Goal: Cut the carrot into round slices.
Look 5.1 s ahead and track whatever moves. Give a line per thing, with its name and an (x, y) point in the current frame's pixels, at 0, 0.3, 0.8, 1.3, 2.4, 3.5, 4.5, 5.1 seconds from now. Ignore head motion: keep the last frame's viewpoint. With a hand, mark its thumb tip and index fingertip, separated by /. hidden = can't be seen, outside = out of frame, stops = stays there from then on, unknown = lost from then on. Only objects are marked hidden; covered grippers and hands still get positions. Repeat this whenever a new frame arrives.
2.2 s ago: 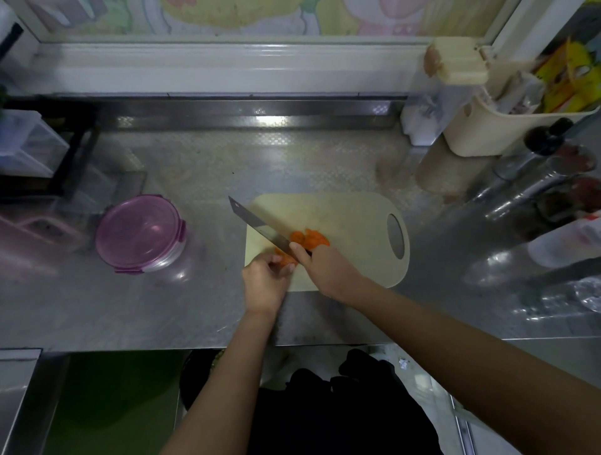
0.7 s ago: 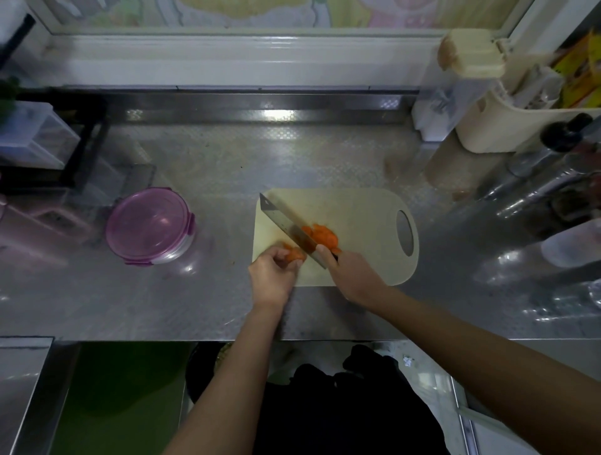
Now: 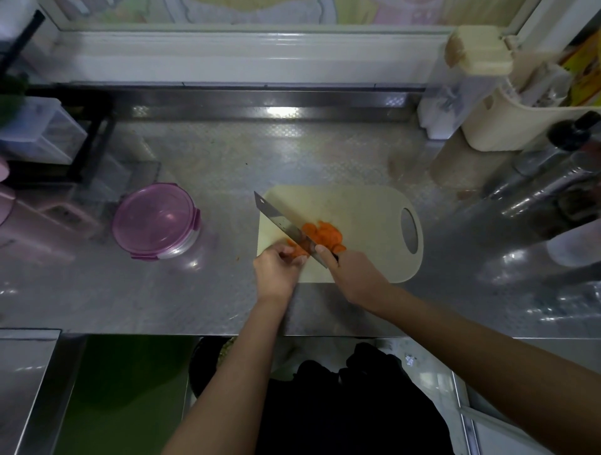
steel kitchen knife with black handle: (292, 231) (287, 228) (280, 226) (297, 236) (302, 222) (287, 229) (298, 240) (277, 227)
right hand: (318, 246)/(327, 262) (310, 236)/(310, 232) (303, 236)/(307, 234) (324, 247)/(329, 267) (325, 230)/(326, 247) (314, 241)/(320, 259) (340, 255)/(333, 225) (296, 237)/(307, 245)

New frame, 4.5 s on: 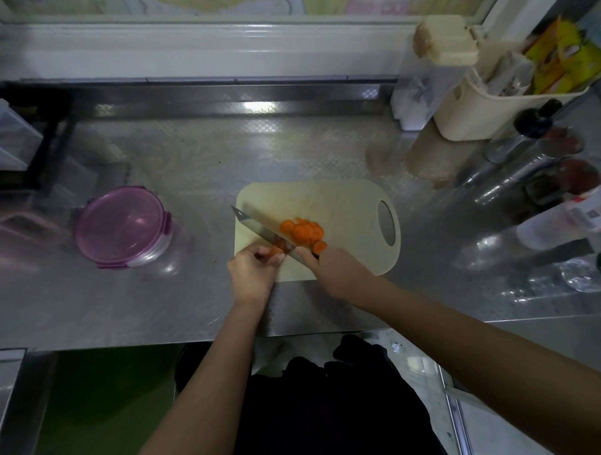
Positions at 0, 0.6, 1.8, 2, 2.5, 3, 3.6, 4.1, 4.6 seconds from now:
steel kitchen knife with black handle: (275, 239) (254, 227) (280, 219) (279, 223) (274, 224) (263, 220) (281, 232) (268, 226) (292, 213)
orange carrot piece: (274, 250) (273, 251) (285, 244) stops
pile of round carrot slices: (305, 232) (305, 232) (305, 232) (305, 232) (305, 232) (305, 232) (305, 232) (305, 232) (315, 220)
right hand: (318, 252)/(310, 222) (273, 236)/(286, 243) (303, 229)/(313, 259) (301, 231)/(311, 259) (304, 229)/(304, 230) (284, 227)/(295, 239) (329, 250)/(324, 219) (291, 238)/(300, 259) (308, 221)/(314, 248)

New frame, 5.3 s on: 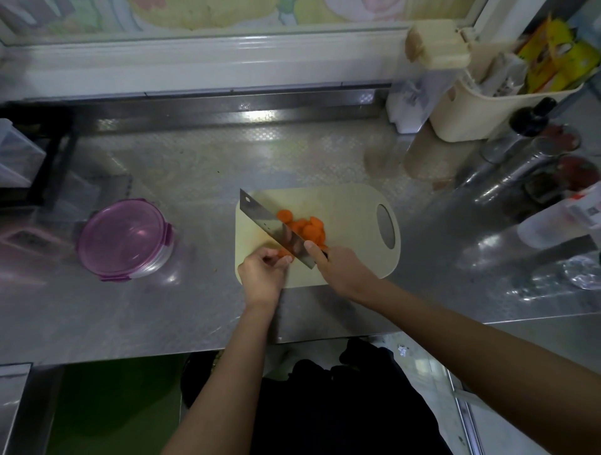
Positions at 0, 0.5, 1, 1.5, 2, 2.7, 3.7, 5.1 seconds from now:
steel kitchen knife with black handle: (282, 234) (273, 230) (266, 228) (273, 234) (279, 227) (285, 235) (271, 234) (264, 232)
right hand: (307, 242)/(318, 268) (301, 243)/(305, 249) (284, 235)/(291, 230) (314, 250)/(314, 224) (304, 237)/(301, 236) (308, 242)/(321, 264) (299, 245)/(308, 251) (308, 254)/(297, 224)

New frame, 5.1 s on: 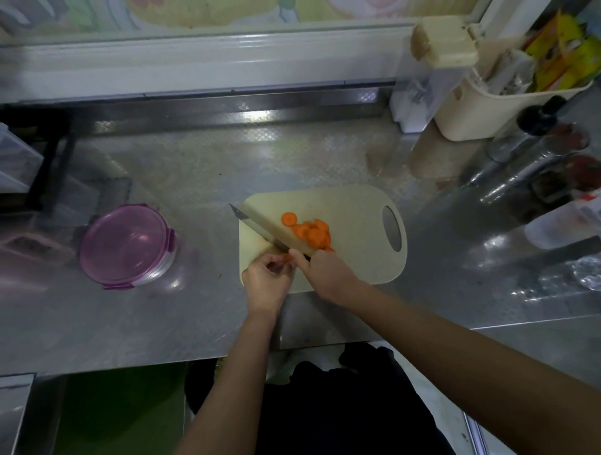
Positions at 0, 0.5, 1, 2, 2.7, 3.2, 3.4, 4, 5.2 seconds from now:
steel kitchen knife with black handle: (269, 236) (289, 228) (284, 236) (282, 239) (279, 234) (282, 238) (284, 240) (273, 236) (278, 244)
right hand: (314, 259)/(302, 227) (306, 236)/(306, 238) (307, 246)/(320, 272) (309, 247)/(311, 253) (304, 246)/(306, 261) (309, 249)/(316, 267) (308, 251)/(316, 268) (311, 239)/(319, 225) (325, 255)/(316, 224)

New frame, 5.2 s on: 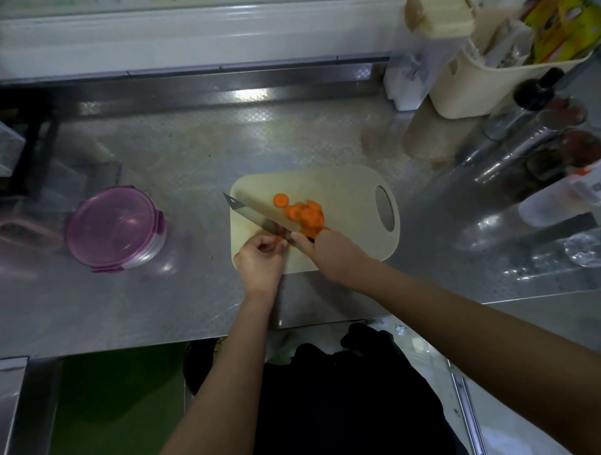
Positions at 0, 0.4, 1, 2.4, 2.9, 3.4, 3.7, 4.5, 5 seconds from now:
steel kitchen knife with black handle: (269, 224) (254, 218) (244, 218) (273, 221) (263, 218) (271, 220) (262, 215) (261, 216) (272, 225)
right hand: (317, 235)/(308, 204) (279, 227)/(290, 232) (287, 218)/(284, 209) (300, 231)/(304, 250) (288, 227)/(301, 254) (294, 230)/(298, 239) (283, 227)/(290, 232) (279, 223)/(288, 227) (294, 241)/(305, 239)

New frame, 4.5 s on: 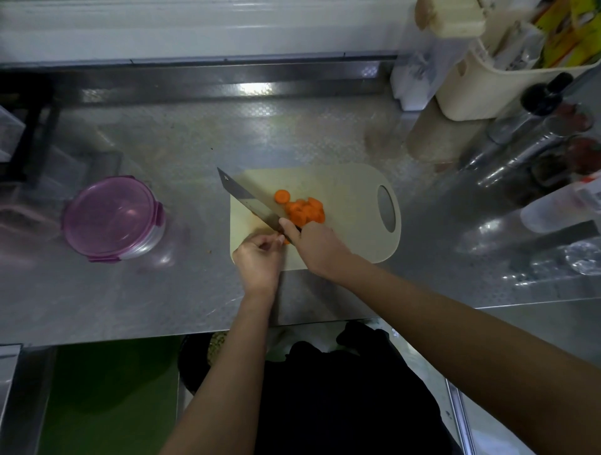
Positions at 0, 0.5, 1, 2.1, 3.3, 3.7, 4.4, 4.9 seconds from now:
steel kitchen knife with black handle: (262, 211) (273, 220) (258, 214) (288, 198) (314, 194) (318, 194) (291, 207) (297, 210)
orange carrot piece: (285, 240) (283, 240) (279, 239) (281, 237) (292, 217) (302, 234) (252, 232) (254, 235)
pile of round carrot slices: (304, 211) (304, 211) (304, 211) (304, 211) (304, 211) (304, 211) (316, 211) (318, 212)
left hand: (281, 237)/(281, 237) (281, 236)/(280, 237) (279, 236)/(279, 237) (274, 233)/(279, 236) (299, 218)/(289, 215) (313, 245)/(300, 232) (265, 235)/(251, 230) (265, 236)/(251, 234)
right hand: (280, 219)/(288, 224) (295, 237)/(305, 236) (291, 234)/(288, 217) (311, 219)/(313, 242) (334, 210)/(345, 244) (336, 210)/(345, 243) (314, 219)/(322, 253) (312, 221)/(315, 250)

